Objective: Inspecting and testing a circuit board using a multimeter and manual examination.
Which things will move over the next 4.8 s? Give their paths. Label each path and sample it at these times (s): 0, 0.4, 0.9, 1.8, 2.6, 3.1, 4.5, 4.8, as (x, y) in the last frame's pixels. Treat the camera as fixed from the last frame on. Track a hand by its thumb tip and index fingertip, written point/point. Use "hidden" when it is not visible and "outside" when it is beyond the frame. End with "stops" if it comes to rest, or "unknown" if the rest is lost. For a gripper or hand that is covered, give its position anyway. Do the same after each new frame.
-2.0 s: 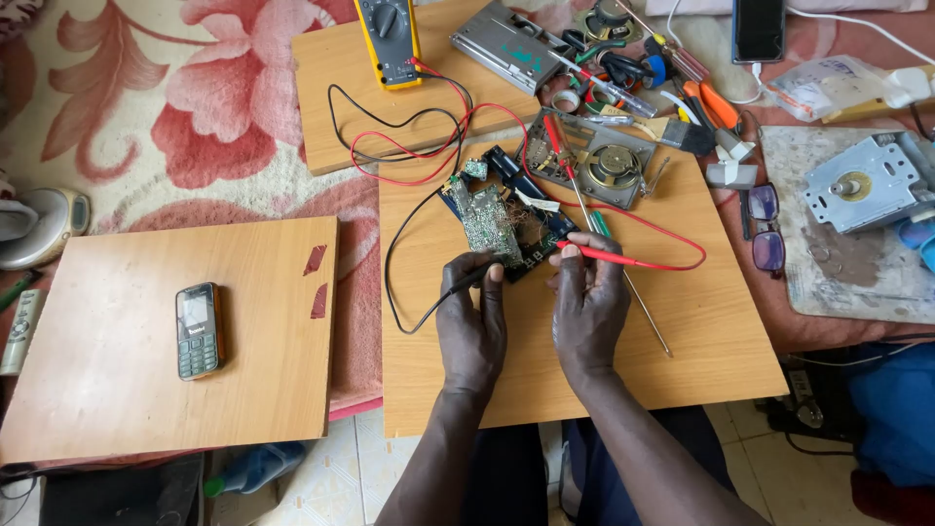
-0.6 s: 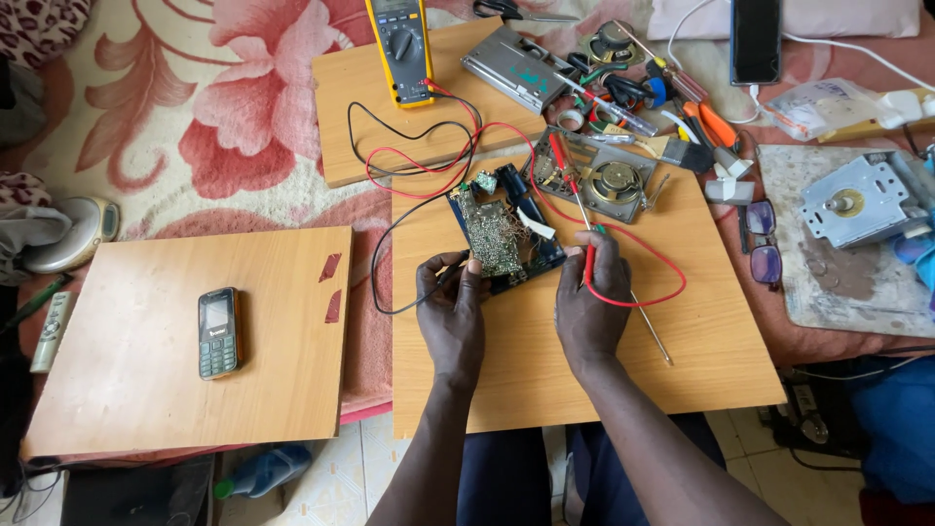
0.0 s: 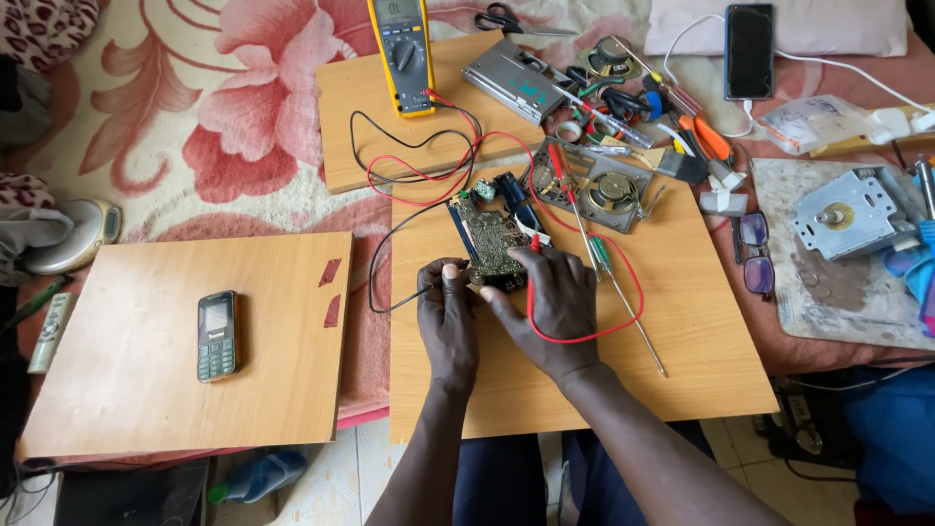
radio circuit board: (491, 238) (493, 232) (493, 223) (504, 209) (503, 207) (517, 211) (524, 205) (525, 204)
black plastic radio casing: (500, 234) (498, 242) (498, 242) (498, 251) (498, 253) (495, 266) (503, 258) (504, 257)
red multimeter probe: (535, 248) (545, 267) (556, 267) (574, 235) (564, 241) (582, 237) (579, 233) (580, 230)
left hand: (447, 268)/(461, 267) (438, 267)/(446, 264) (427, 271)/(424, 244) (496, 278)/(460, 248) (485, 276)/(453, 247) (464, 284)/(438, 251) (475, 284)/(459, 249) (476, 283)/(461, 246)
right hand: (487, 293)/(510, 249) (520, 263)/(528, 245) (538, 248)/(543, 237) (555, 208)/(560, 207) (546, 219)/(549, 206) (569, 216)/(568, 202) (563, 222)/(577, 193) (564, 217)/(576, 193)

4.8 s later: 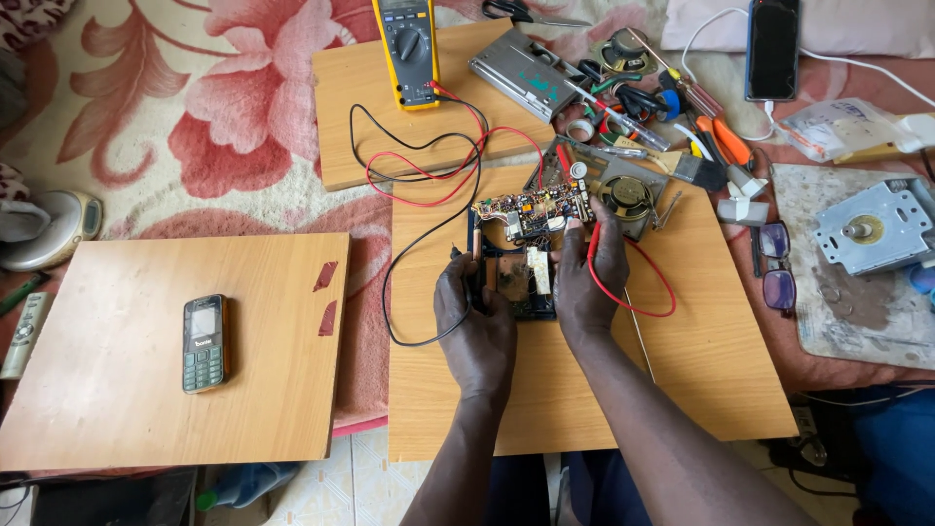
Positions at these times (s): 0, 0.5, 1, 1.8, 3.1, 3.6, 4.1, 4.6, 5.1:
black multimeter probe: (462, 269) (461, 268) (462, 269) (464, 269) (539, 240) (525, 237) (516, 236) (519, 230) (519, 224)
left hand: (482, 293)/(468, 254) (483, 293)/(469, 255) (482, 294)/(467, 255) (482, 295)/(469, 255) (551, 226)/(538, 212) (533, 226)/(537, 200) (535, 229)/(532, 201) (530, 228)/(533, 202) (537, 212)/(532, 189)

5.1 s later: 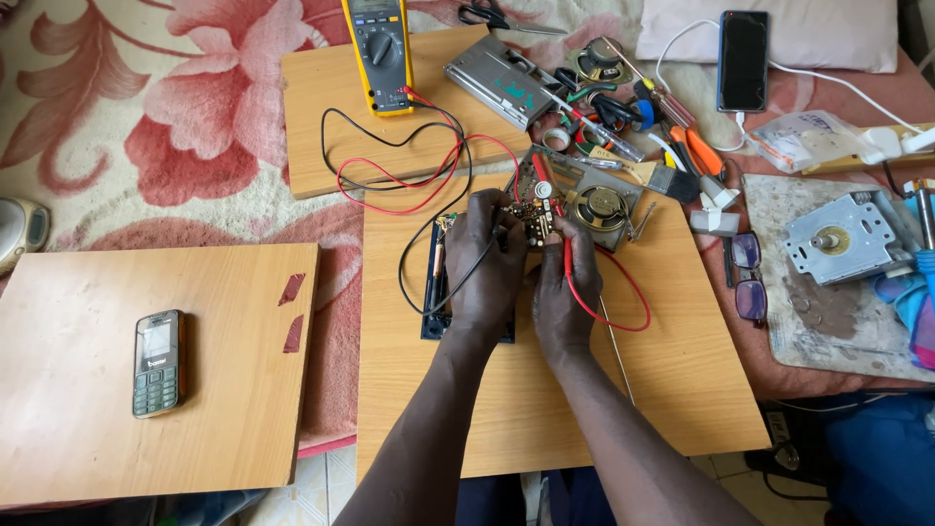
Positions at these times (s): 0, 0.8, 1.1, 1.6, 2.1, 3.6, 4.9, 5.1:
radio circuit board: (511, 221) (509, 221) (509, 221) (502, 223) (497, 226) (500, 223) (492, 218) (490, 218)
black multimeter probe: (494, 237) (484, 240) (480, 230) (438, 242) (475, 268) (490, 254) (453, 239) (450, 240)
left hand: (512, 225)/(506, 201) (517, 222)/(498, 207) (495, 221)/(485, 199) (471, 228)/(450, 210) (499, 260)/(489, 246) (520, 245)/(504, 229) (494, 232)/(477, 219) (492, 232)/(471, 219)

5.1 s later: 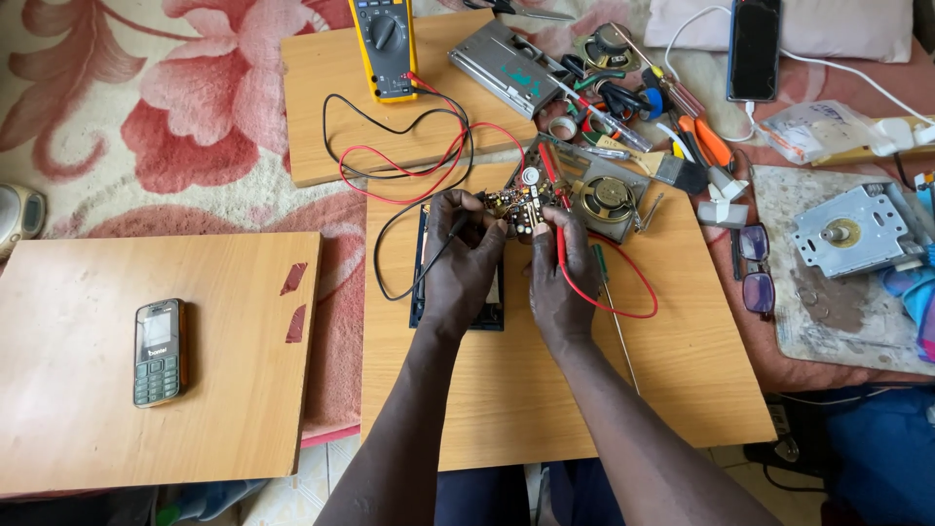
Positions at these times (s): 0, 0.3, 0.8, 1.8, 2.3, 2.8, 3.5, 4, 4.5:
black multimeter probe: (456, 229) (447, 223) (439, 228) (485, 263) (484, 218) (472, 202) (457, 235) (448, 237) (437, 236)
left hand: (499, 222)/(477, 209) (494, 212)/(468, 207) (471, 210)/(452, 206) (506, 235)/(501, 228) (504, 214)/(497, 203) (494, 208)/(491, 182) (499, 225)/(482, 208) (482, 222)/(464, 207) (456, 225)/(451, 206)
right hand: (548, 224)/(545, 211) (544, 227)/(542, 211) (545, 224)/(542, 210) (542, 226)/(541, 214) (538, 228)/(536, 214) (537, 230)/(533, 217) (514, 233)/(530, 216) (512, 234)/(529, 220) (524, 235)/(529, 218)

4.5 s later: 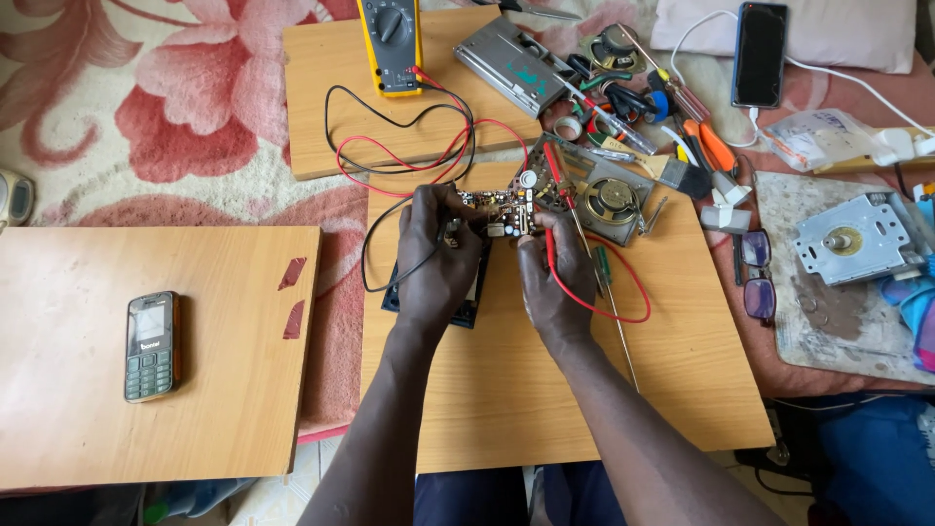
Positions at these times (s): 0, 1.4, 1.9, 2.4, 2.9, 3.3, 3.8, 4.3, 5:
black multimeter probe: (443, 234) (425, 228) (426, 227) (425, 226) (432, 231) (438, 231) (418, 226) (432, 231) (436, 233)
left hand: (462, 223)/(458, 204) (459, 217)/(446, 205) (464, 230)/(447, 208) (458, 224)/(443, 207) (464, 241)/(456, 216) (465, 246)/(462, 219) (449, 228)/(444, 209) (478, 232)/(458, 218) (477, 233)/(460, 220)

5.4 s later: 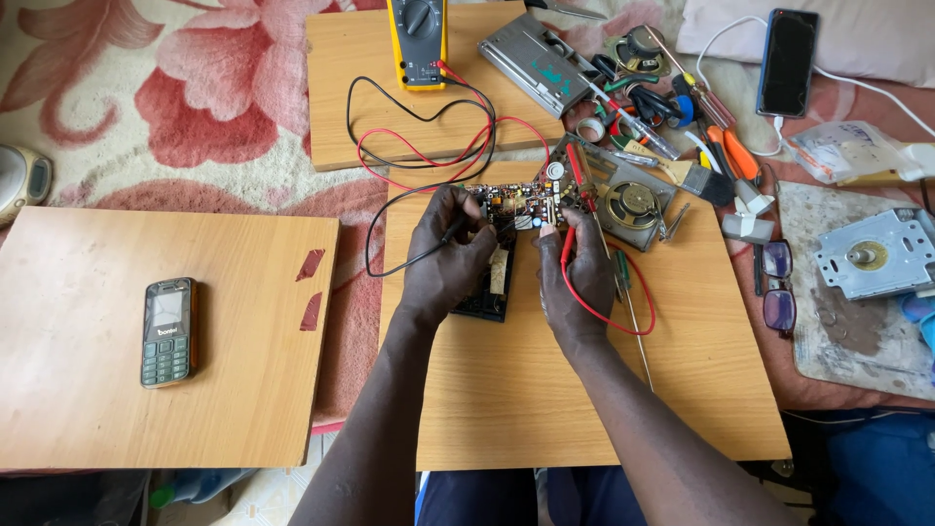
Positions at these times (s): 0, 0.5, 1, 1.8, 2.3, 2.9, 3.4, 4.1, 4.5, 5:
black multimeter probe: (454, 228) (454, 227) (453, 227) (454, 227) (439, 223) (440, 222) (429, 220) (390, 240) (393, 233) (415, 234)
left hand: (488, 232)/(478, 220) (486, 231)/(479, 217) (487, 234)/(481, 221) (484, 235)/(480, 220) (467, 222)/(462, 209) (466, 219)/(461, 207) (465, 216)/(449, 204) (408, 210)/(411, 207) (417, 210)/(416, 203) (442, 218)/(438, 208)
right hand: (552, 226)/(561, 211) (552, 225)/(556, 212) (549, 225)/(555, 214) (559, 228)/(556, 215) (559, 228)/(555, 216) (561, 228)/(555, 217) (562, 226)/(557, 216) (563, 227)/(560, 214) (568, 226)/(564, 213) (573, 224)/(571, 213)

